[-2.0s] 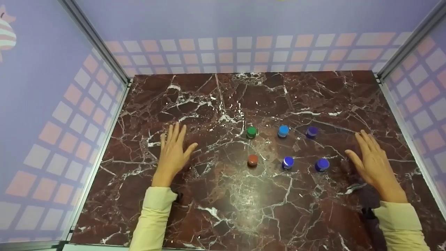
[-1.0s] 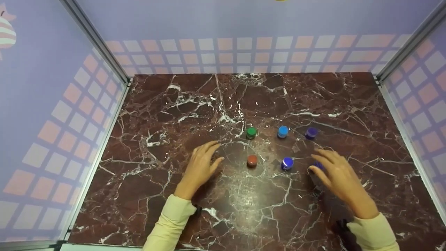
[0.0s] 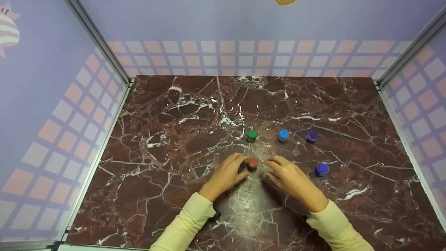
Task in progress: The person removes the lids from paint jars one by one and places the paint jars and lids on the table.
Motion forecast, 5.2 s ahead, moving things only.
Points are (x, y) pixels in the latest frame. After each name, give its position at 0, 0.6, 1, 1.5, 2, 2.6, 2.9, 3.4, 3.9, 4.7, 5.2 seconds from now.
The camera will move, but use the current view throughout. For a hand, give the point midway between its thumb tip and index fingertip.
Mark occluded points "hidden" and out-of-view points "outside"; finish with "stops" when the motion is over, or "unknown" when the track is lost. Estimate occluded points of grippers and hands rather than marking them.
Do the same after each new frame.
red-brown paint jar: (252, 165) (251, 164) (250, 164) (248, 166) (243, 169) (228, 176) hidden hidden hidden (223, 179) hidden
red-brown paint jar lid: (252, 162) (252, 162) (251, 161) (249, 163) (244, 167) (230, 173) hidden hidden hidden (224, 177) hidden
left hand: (246, 163) (250, 160) (247, 162) (245, 164) (240, 170) (227, 173) (220, 176) stops
right hand: (262, 165) (250, 161) (249, 160) (246, 162) (241, 167) (227, 172) (221, 174) (220, 174) (218, 177) (228, 162) (222, 170)

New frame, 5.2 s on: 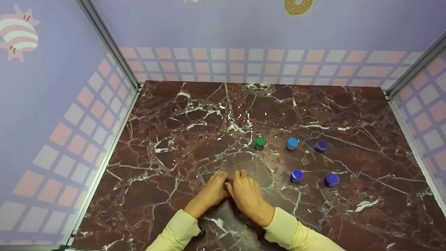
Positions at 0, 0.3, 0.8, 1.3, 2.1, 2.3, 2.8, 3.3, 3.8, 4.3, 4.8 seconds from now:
right hand: (230, 178) (229, 180) (228, 181) (229, 186) (230, 176) (227, 179) (228, 181) (227, 187) (235, 169) (228, 179) (227, 181)

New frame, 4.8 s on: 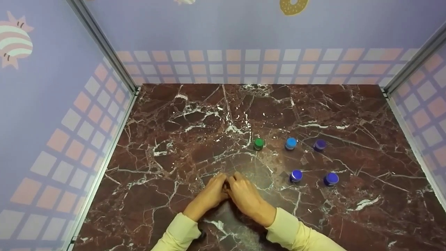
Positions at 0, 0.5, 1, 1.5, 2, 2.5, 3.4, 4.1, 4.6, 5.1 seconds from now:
right hand: (227, 183) (227, 189) (231, 177) (230, 174) (228, 181) (228, 183) (238, 171) (229, 180) (228, 182) (227, 189)

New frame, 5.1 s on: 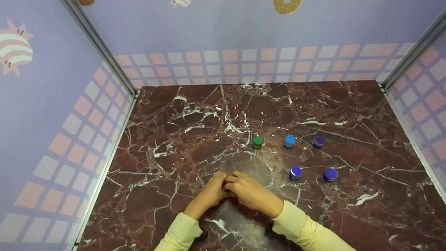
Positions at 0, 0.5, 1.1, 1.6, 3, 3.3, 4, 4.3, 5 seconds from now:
right hand: (227, 187) (227, 185) (230, 174) (226, 180) (229, 177) (233, 166) (228, 180) (227, 181) (229, 187)

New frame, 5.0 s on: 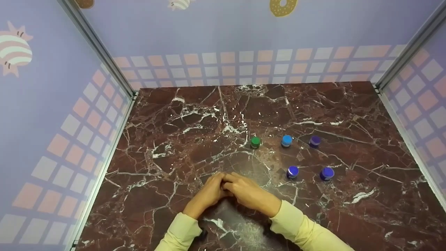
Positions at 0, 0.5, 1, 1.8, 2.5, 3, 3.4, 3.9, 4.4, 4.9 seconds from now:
red-brown paint jar: hidden (229, 186) (226, 186) hidden hidden hidden (227, 186) (230, 187) (230, 185) (220, 173)
red-brown paint jar lid: hidden (230, 184) (227, 184) hidden hidden hidden (231, 183) (245, 189) (250, 197) (247, 193)
left hand: (229, 184) (229, 186) (228, 186) (226, 184) (229, 184) (230, 183) (228, 186) (229, 185) (230, 184) (220, 172)
right hand: (227, 187) (234, 172) (231, 169) (226, 180) (225, 183) (224, 188) (231, 182) (241, 185) (248, 194) (243, 190)

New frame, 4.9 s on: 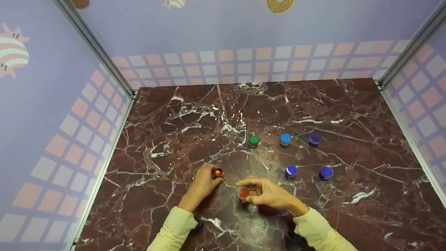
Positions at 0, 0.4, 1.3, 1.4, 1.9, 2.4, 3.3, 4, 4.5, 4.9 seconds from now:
red-brown paint jar: (217, 173) (213, 166) (196, 142) (196, 142) (193, 138) stops
red-brown paint jar lid: (244, 193) (241, 196) (238, 188) (238, 188) (231, 174) (220, 151) (209, 139) (207, 139) stops
left hand: (218, 171) (212, 163) (196, 140) (196, 140) stops
right hand: (240, 190) (236, 195) (233, 188) (233, 187) (225, 172) (215, 150) (206, 138) (203, 138) (202, 138) (209, 130)

